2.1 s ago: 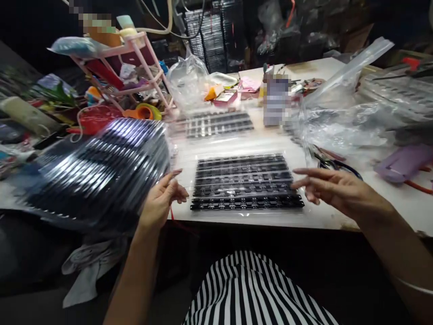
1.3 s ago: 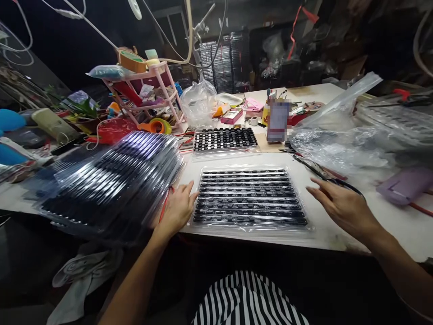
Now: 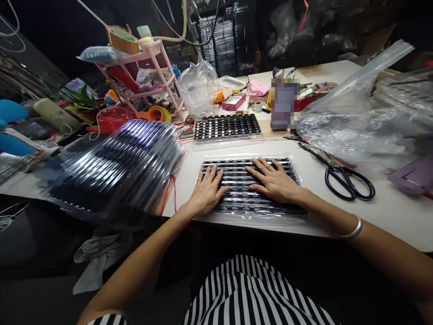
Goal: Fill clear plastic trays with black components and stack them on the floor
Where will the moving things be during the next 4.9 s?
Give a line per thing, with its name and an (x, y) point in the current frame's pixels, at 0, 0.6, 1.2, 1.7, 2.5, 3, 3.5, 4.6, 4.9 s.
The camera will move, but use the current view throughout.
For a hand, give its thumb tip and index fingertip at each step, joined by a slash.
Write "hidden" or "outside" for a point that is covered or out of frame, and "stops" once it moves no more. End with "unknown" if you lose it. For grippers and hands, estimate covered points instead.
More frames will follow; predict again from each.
clear tray of black components: (250, 188) (250, 188) (250, 188) (250, 188) (250, 188) (250, 188) (250, 188) (250, 188) (252, 201)
clear ribbed plastic lid: (250, 186) (249, 185) (247, 184) (246, 189) (248, 186) (244, 191) (250, 185) (244, 187) (252, 199)
left hand: (214, 188)/(210, 171) (219, 192)/(217, 174) (223, 191)/(219, 173) (216, 175)/(209, 161) (214, 172)/(210, 162) (209, 173)/(208, 162) (191, 183)/(192, 167) (190, 182)/(200, 178) (178, 207)/(191, 191)
right hand: (236, 187)/(233, 168) (228, 211)/(223, 186) (231, 180)/(230, 159) (239, 176)/(238, 161) (234, 172)/(233, 164) (238, 172)/(236, 160) (268, 175)/(264, 163) (274, 184)/(255, 176) (302, 202)/(282, 186)

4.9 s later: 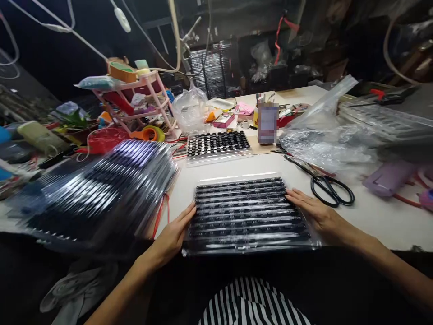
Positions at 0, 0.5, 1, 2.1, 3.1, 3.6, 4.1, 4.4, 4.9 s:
clear tray of black components: (246, 214) (249, 240) (303, 219) outside outside outside hidden hidden hidden
clear ribbed plastic lid: (246, 212) (247, 238) (302, 217) outside outside outside hidden hidden hidden
clear tray of black components: (100, 184) (100, 184) (100, 184) (100, 184) (100, 184) (100, 184) (100, 184) (100, 184) (92, 204)
clear ribbed plastic lid: (100, 181) (100, 181) (100, 181) (100, 181) (100, 181) (100, 181) (100, 181) (100, 181) (92, 201)
left hand: (172, 227)/(186, 209) (167, 235)/(178, 219) unknown
right hand: (291, 211)/(272, 197) (302, 227)/(284, 213) outside/(408, 228) outside (390, 292)/(402, 281) (382, 285)/(384, 274) (270, 219)/(261, 208) (154, 185)/(149, 179) (137, 159)/(146, 158)

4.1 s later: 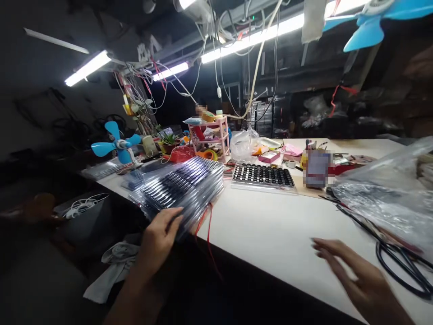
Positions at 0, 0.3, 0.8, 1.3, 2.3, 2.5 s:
clear tray of black components: (179, 182) (179, 182) (170, 193) (227, 247) (273, 232) (273, 232)
clear ribbed plastic lid: (179, 181) (179, 181) (171, 191) (228, 245) (244, 180) (193, 153)
left hand: (169, 219)/(171, 211) (132, 201)/(135, 197) (124, 206)/(124, 200) unknown
right hand: (315, 261)/(304, 246) (208, 192)/(204, 187) (199, 171)/(203, 172) (274, 248)/(265, 243) unknown

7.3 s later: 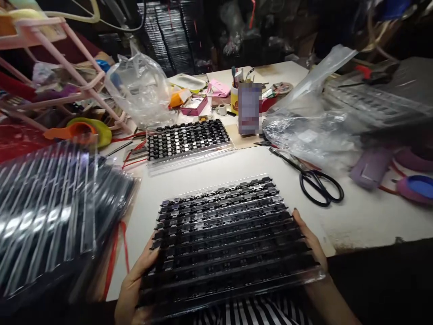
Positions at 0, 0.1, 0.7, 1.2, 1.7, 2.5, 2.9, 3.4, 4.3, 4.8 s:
clear tray of black components: (223, 242) (223, 239) (222, 231) (221, 229) (225, 228) (228, 225) (228, 226) (222, 218) (218, 221) (221, 216)
right hand: (277, 212)/(263, 211) (277, 211)/(262, 209) (275, 213)/(261, 212) (276, 213)/(267, 214) (277, 213)/(266, 212) (290, 219)/(277, 211) (286, 225)/(275, 213) (276, 218)/(269, 210) (276, 214)/(260, 207) (275, 214)/(262, 208)

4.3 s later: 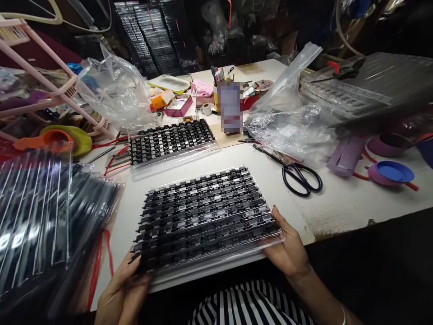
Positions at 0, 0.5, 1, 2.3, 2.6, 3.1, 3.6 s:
left hand: (125, 255)/(121, 233) (126, 257)/(122, 231) (129, 259)/(126, 232) (127, 261)/(123, 239) (112, 267)/(118, 243) (113, 269)/(119, 249) (111, 270)/(120, 248)
right hand: (257, 207)/(242, 202) (256, 207)/(244, 203) (258, 209)/(247, 201) (261, 212)/(251, 206) (262, 216)/(253, 208) stops

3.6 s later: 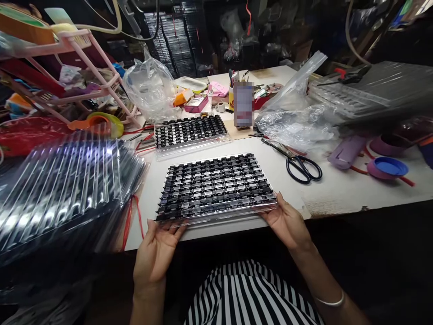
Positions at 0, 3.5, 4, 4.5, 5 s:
clear tray of black components: (215, 188) hidden (214, 176) (203, 193) (207, 185)
right hand: (262, 192)/(253, 184) (249, 228)/(241, 212) (274, 195)/(252, 204) (261, 188)/(251, 196) (255, 187)/(251, 196)

